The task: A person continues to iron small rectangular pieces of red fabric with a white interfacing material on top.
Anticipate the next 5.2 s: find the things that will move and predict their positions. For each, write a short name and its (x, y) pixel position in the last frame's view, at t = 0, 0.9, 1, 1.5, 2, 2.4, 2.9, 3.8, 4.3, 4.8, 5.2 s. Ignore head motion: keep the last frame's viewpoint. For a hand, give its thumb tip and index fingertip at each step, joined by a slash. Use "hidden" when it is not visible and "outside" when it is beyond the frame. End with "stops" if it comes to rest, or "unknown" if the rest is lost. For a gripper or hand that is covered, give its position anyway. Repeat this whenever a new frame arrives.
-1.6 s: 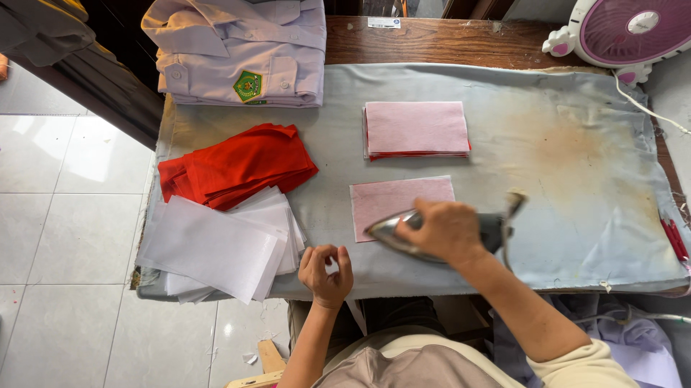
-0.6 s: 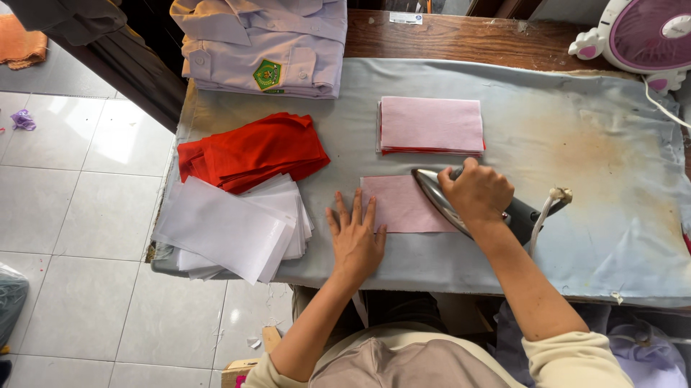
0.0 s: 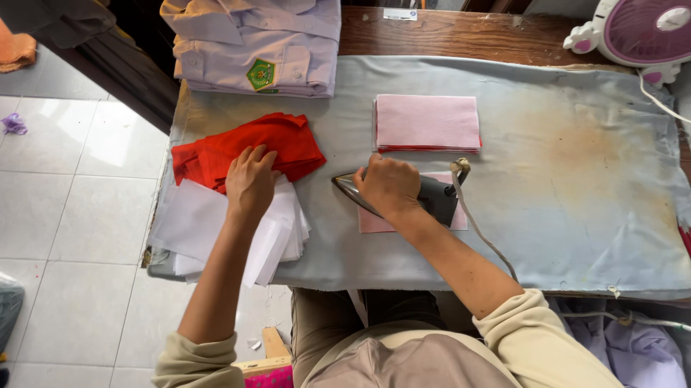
grey clothes iron: (402, 196) (398, 194) (399, 197) (402, 215) (413, 232) (463, 204) (465, 205) (586, 214) stops
red fabric rectangle: (253, 148) (253, 147) (252, 145) (251, 146) (256, 143) (262, 144) (266, 143) (484, 295) (432, 212) (441, 200) (442, 202)
left hand: (277, 174)/(274, 155) (278, 163)/(275, 161) (280, 163)/(276, 159) (276, 164)/(275, 165) (276, 156)/(274, 155) (264, 144)/(264, 142) (261, 131)/(260, 136) (449, 276)/(452, 267) (370, 194)/(363, 194) (375, 204)/(361, 183) (390, 229)/(385, 207)
right hand: (363, 171)/(379, 174) (361, 167)/(376, 169) (360, 172)/(375, 174) (363, 200)/(379, 201) (371, 229)/(387, 223) (428, 180)/(446, 182) (428, 185)/(447, 188) (448, 304)/(437, 277) (456, 187)/(457, 186) (451, 196)/(469, 196) (459, 211)/(469, 217)

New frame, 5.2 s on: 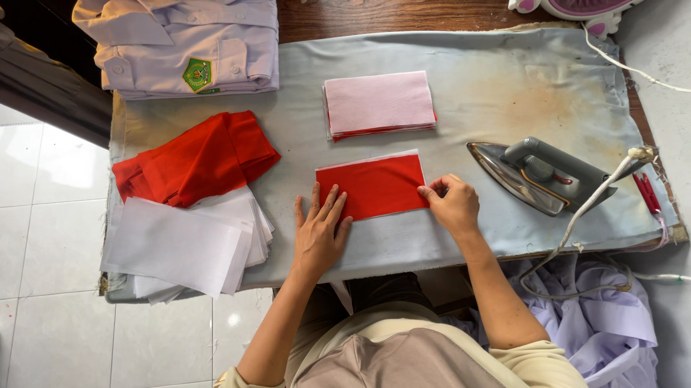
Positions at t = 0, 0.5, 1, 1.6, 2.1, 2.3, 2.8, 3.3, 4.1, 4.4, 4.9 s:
grey clothes iron: (541, 176) (541, 176) (541, 176) (541, 176) (541, 176) (541, 176) (541, 176) (541, 176) (541, 176) (541, 176) (521, 181)
red fabric rectangle: (373, 188) (355, 201) (355, 201) (355, 201) (355, 201) (355, 201) hidden hidden hidden hidden hidden
white interfacing sheet: (173, 245) (173, 245) (171, 240) (185, 233) (373, 190) (369, 178) (368, 184) (369, 187) (356, 195) stops
left hand: (351, 217)/(344, 195) (350, 221)/(334, 190) (229, 263)/(223, 252) (185, 279)/(181, 267) (314, 199)/(312, 190) (320, 188)/(314, 185) (320, 192)/(313, 187) (323, 192)/(314, 188) (368, 204)/(358, 171) (355, 204)/(345, 173) (356, 205)/(339, 172)
right hand: (420, 188)/(430, 193) (383, 193)/(393, 159) (358, 214)/(360, 174) (336, 241)/(336, 193) (408, 190)/(412, 170) (405, 173)/(415, 159) (413, 184)/(432, 156) (416, 185)/(436, 159) (363, 204)/(370, 168) (423, 174)/(430, 154) (495, 140)/(510, 148)

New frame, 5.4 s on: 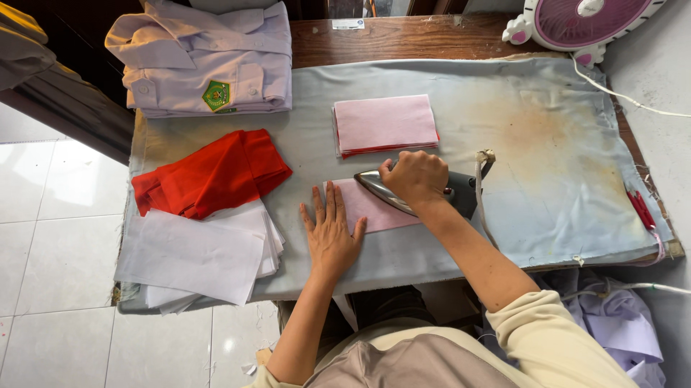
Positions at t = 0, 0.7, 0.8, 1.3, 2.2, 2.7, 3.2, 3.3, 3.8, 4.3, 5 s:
grey clothes iron: (421, 192) (421, 190) (421, 190) (421, 190) (513, 213) (385, 203) (389, 201) (387, 200) (386, 200) (389, 202) (461, 231)
left hand: (365, 219)/(336, 189) (366, 219)/(335, 189) (366, 219)/(335, 189) (366, 219)/(335, 189) (352, 227)/(333, 200) (347, 232)/(347, 221) (345, 231)/(345, 222) (345, 231)/(345, 221) (346, 231)/(345, 222) (344, 232)/(345, 223) (341, 236)/(340, 232)
right hand: (388, 167)/(403, 170) (392, 166)/(405, 168) (392, 166)/(405, 168) (391, 167)/(405, 170) (486, 178)/(499, 187) (349, 179)/(380, 175) (352, 177)/(378, 178) (352, 177)/(377, 178) (352, 176)/(374, 176) (354, 178)/(378, 177) (424, 201)/(452, 207)

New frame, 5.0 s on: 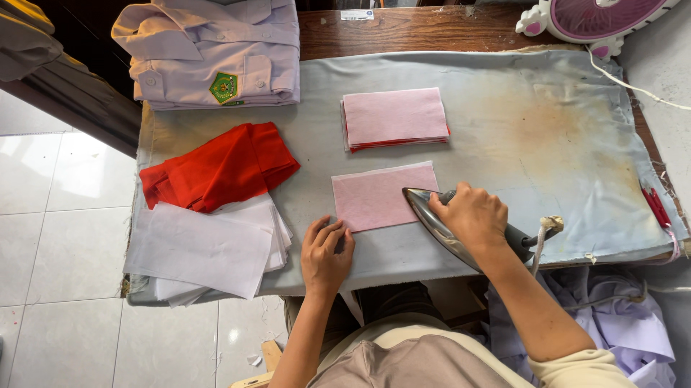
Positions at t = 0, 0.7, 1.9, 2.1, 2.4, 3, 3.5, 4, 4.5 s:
grey clothes iron: (469, 227) (370, 199) (369, 197) (367, 197) (367, 197) (367, 199) (380, 210) (364, 221) (369, 222)
left hand: (346, 231)/(345, 227) (342, 240)/(342, 242) (336, 239)/(339, 243) (346, 241)/(349, 235) (344, 240)/(348, 235) (343, 241)/(347, 236) (336, 242)/(341, 240) (314, 254)/(314, 250) (313, 256)/(314, 252)
right hand: (431, 197)/(459, 203) (329, 176)/(349, 175) (325, 175)/(345, 174) (325, 174)/(344, 173) (324, 175)/(344, 173) (323, 174)/(344, 172) (335, 193)/(359, 189) (322, 213)/(342, 211) (327, 219)/(345, 215)

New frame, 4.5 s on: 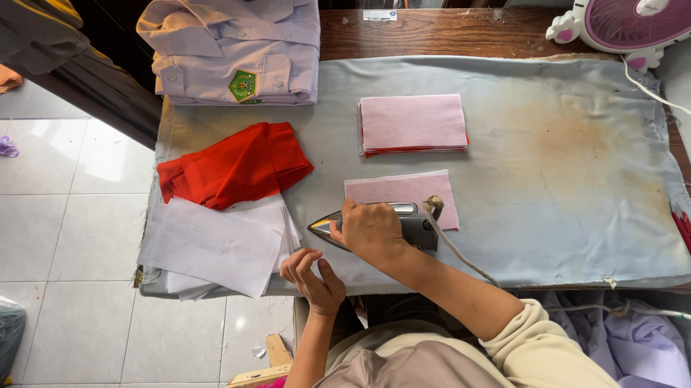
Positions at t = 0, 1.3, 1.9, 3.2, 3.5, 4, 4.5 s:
grey clothes iron: (378, 228) (409, 215) (404, 209) (481, 198) (521, 204) (462, 213) (461, 214)
left hand: (318, 261)/(320, 257) (332, 248)/(330, 245) (347, 246)/(351, 240) (348, 243)/(355, 238) stops
right hand: (336, 223)/(354, 220) (371, 204)/(394, 196) (366, 195)/(386, 189) (440, 174)/(468, 174) (480, 171)/(505, 184) (422, 197)/(449, 201) (422, 196)/(449, 201)

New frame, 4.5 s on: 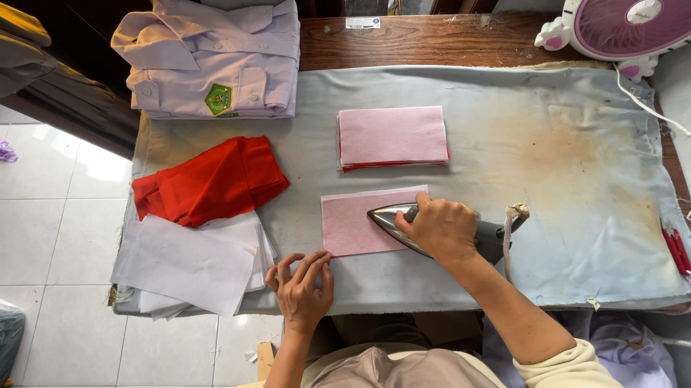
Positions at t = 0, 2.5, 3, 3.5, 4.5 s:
grey clothes iron: (439, 232) (497, 193) (520, 163) (553, 179) (559, 188)
red fabric rectangle: hidden hidden hidden (275, 350) (354, 307)
right hand: (400, 213)/(427, 218) (475, 167)/(501, 171) (487, 134)/(515, 135) (515, 130)/(561, 123) (380, 308)/(386, 275)

